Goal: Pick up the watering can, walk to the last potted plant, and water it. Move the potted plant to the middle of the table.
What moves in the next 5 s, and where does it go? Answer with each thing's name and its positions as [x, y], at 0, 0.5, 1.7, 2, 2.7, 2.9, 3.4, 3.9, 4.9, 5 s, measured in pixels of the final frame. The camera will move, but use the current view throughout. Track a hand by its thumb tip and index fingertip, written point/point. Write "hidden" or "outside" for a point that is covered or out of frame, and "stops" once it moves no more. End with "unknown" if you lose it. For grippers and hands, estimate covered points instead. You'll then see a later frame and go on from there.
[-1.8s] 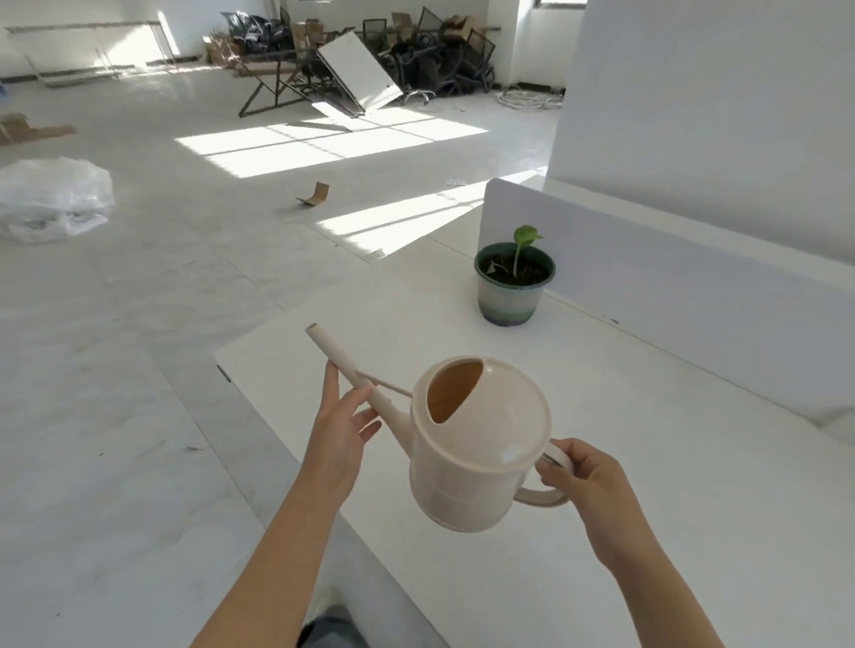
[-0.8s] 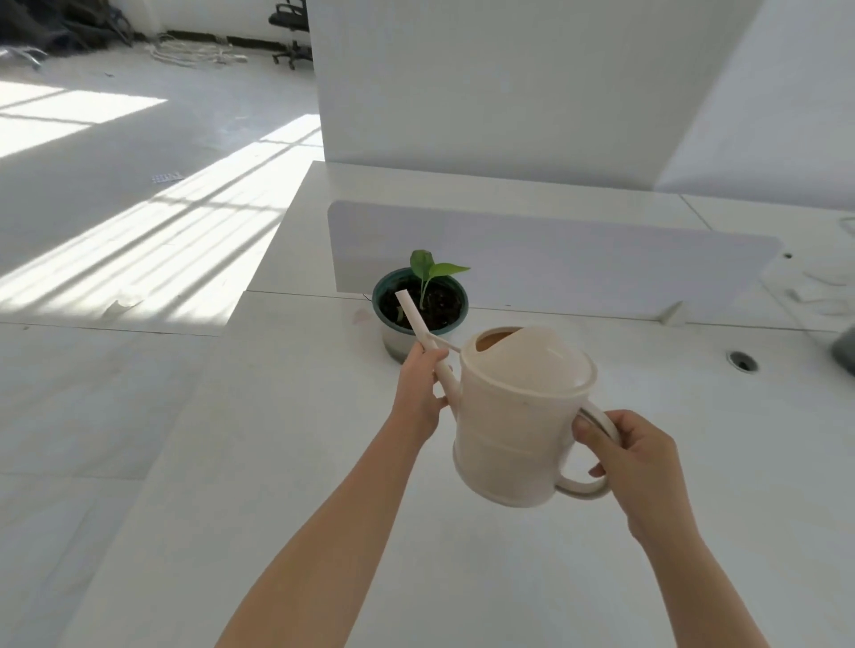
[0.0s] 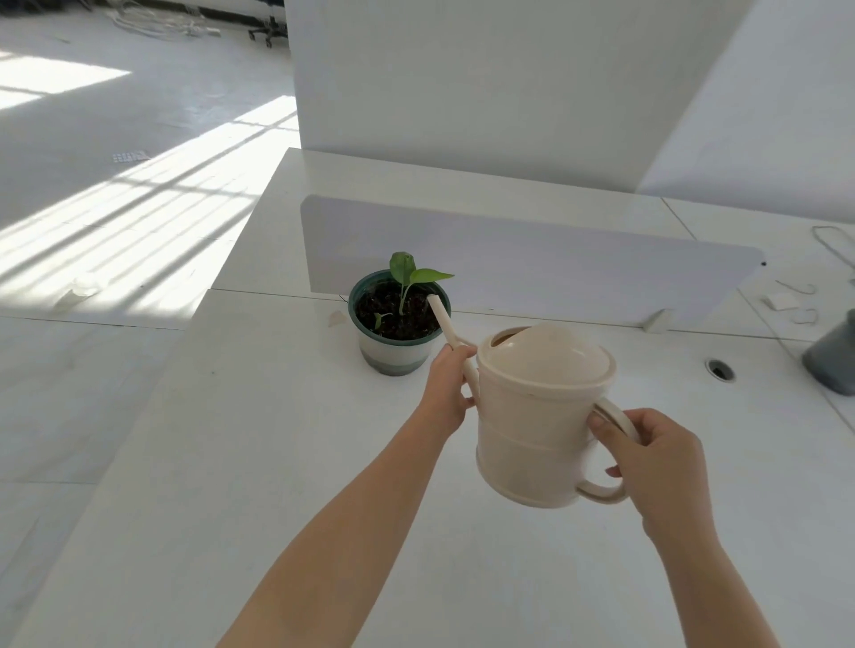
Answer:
cream plastic watering can: [540, 414] [502, 420] [426, 504] [427, 504] [427, 504] [427, 504] [427, 504] [427, 504] [448, 522] [471, 543]
left hand: [477, 358]/[477, 356] [438, 366]/[439, 361] [312, 479]/[319, 462] [290, 445]/[307, 433] [367, 306]/[346, 297] [371, 318]/[349, 304] [368, 312]/[340, 311] [224, 464]/[239, 442] [316, 457]/[294, 414] [341, 459]/[321, 415]
right hand: [589, 413]/[598, 432] [546, 419]/[556, 435] [489, 529]/[477, 516] [489, 445]/[472, 422] [436, 319]/[456, 302] [438, 303]/[459, 289] [435, 295]/[460, 286] [501, 468]/[493, 448] [511, 554]/[507, 562] [537, 584]/[533, 595]

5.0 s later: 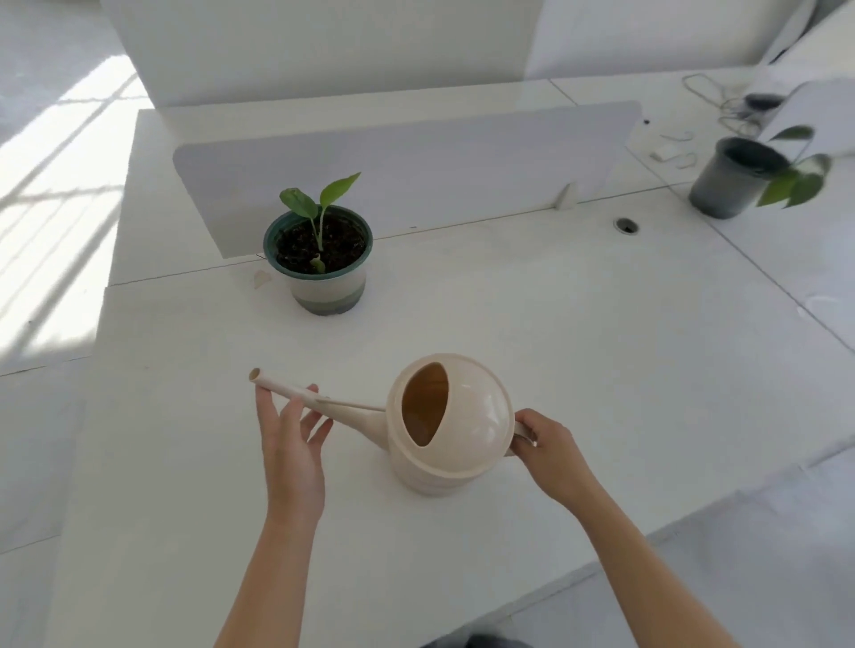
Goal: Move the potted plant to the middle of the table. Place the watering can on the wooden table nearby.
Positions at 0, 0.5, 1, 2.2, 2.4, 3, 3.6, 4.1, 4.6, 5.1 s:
cream plastic watering can: [448, 424] [752, 620] outside outside outside outside outside outside outside outside
left hand: [304, 388]/[271, 356] [599, 496]/[576, 429] outside outside outside outside outside outside outside outside
right hand: [509, 433]/[506, 440] outside outside outside outside outside outside outside outside outside

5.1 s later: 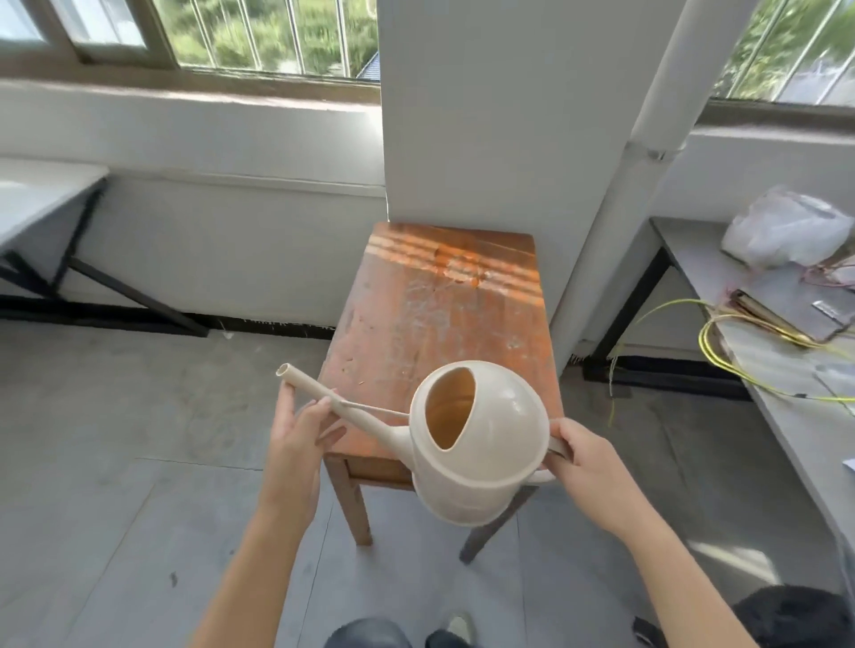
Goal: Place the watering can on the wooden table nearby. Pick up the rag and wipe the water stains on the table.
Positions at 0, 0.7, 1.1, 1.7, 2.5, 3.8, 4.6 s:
cream plastic watering can: [476, 440] [480, 253] [472, 206] [466, 194] [467, 197] hidden hidden
left hand: [331, 399]/[317, 357] [387, 243]/[382, 234] [400, 199]/[393, 191] [401, 194]/[383, 187] [372, 278]/[380, 273] outside outside
right hand: [536, 445]/[522, 437] [522, 270]/[518, 271] [511, 233]/[504, 232] [504, 217]/[493, 213] [488, 270]/[492, 262] outside [34, 446]/[53, 424]

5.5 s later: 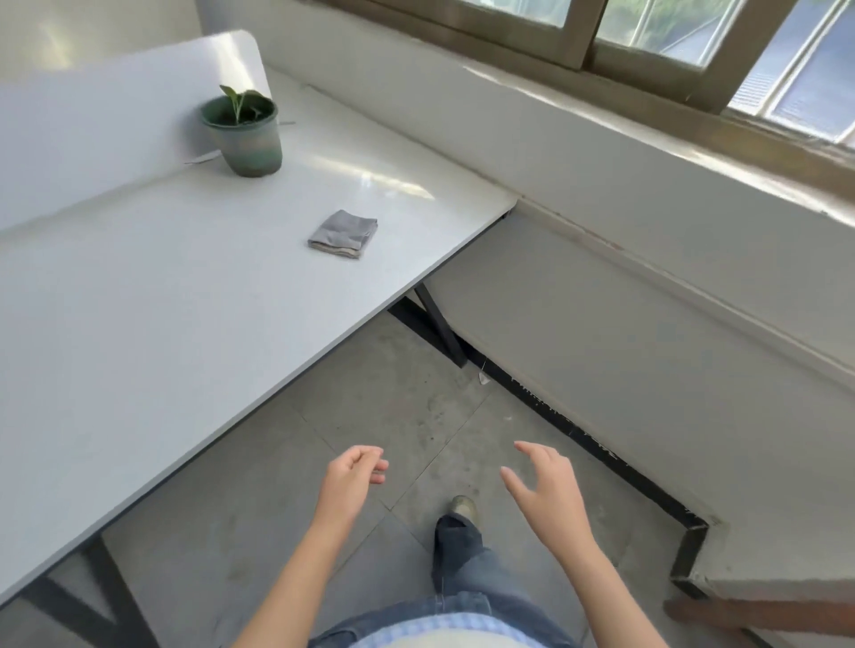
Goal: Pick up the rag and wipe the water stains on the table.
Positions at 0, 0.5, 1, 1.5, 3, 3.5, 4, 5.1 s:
gray rag: [343, 234] [343, 234] [343, 234] [351, 198] [286, 196] [316, 161] [219, 197] [360, 210]
left hand: [376, 452]/[389, 458] [406, 340]/[417, 337] [348, 242]/[358, 239] [297, 248]/[289, 250] [271, 258]/[252, 268] [271, 258]/[255, 270] [272, 258]/[248, 261] [273, 254]/[251, 253]
right hand: [503, 464]/[513, 437] [506, 323]/[507, 308] [408, 242]/[404, 233] [359, 222]/[347, 220] [305, 215]/[288, 227] [311, 181]/[302, 173] [225, 224]/[203, 220] [367, 217]/[351, 220]

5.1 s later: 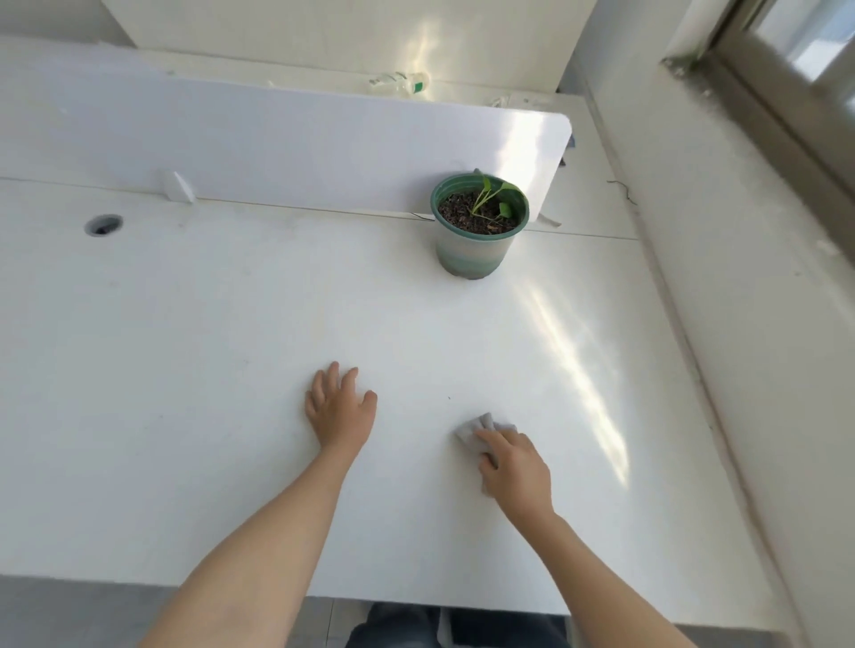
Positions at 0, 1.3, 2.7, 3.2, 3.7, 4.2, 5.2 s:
gray rag: [486, 441] outside outside outside outside outside outside
left hand: [363, 393]/[351, 368] outside outside outside outside outside outside
right hand: [494, 449]/[477, 428] outside outside outside outside outside outside

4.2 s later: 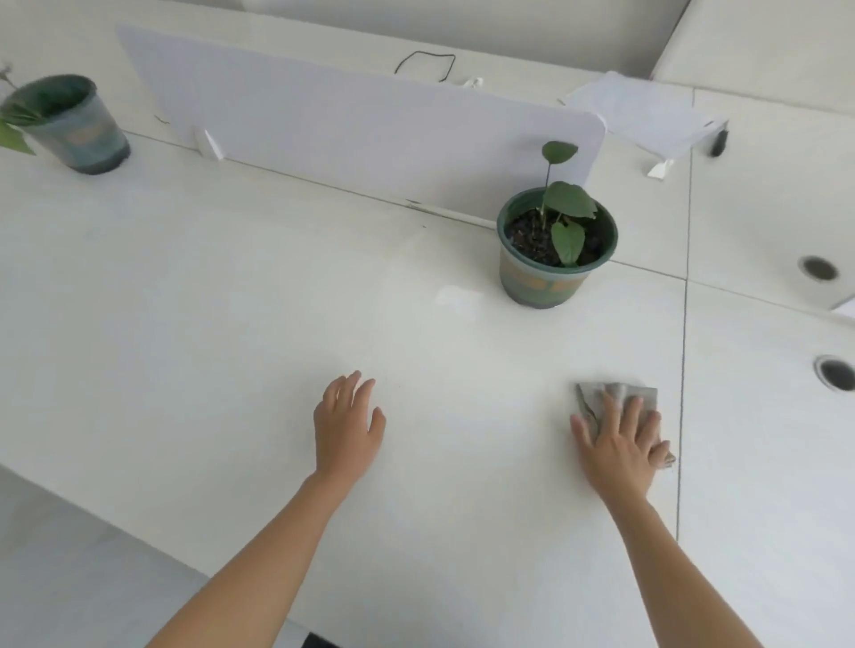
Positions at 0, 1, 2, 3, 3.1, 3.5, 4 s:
gray rag: [620, 415] [474, 338] [420, 299] [471, 420] [488, 461] [514, 613] outside
left hand: [377, 413]/[371, 398] [381, 390]/[369, 361] [381, 389]/[371, 360] [385, 387]/[376, 354] [382, 387]/[376, 355] [350, 453]/[361, 428] outside
right hand: [573, 422]/[601, 399] [457, 363]/[451, 357] [398, 316]/[395, 307] [483, 424]/[469, 406] [496, 471]/[484, 442] [513, 625]/[518, 573] outside

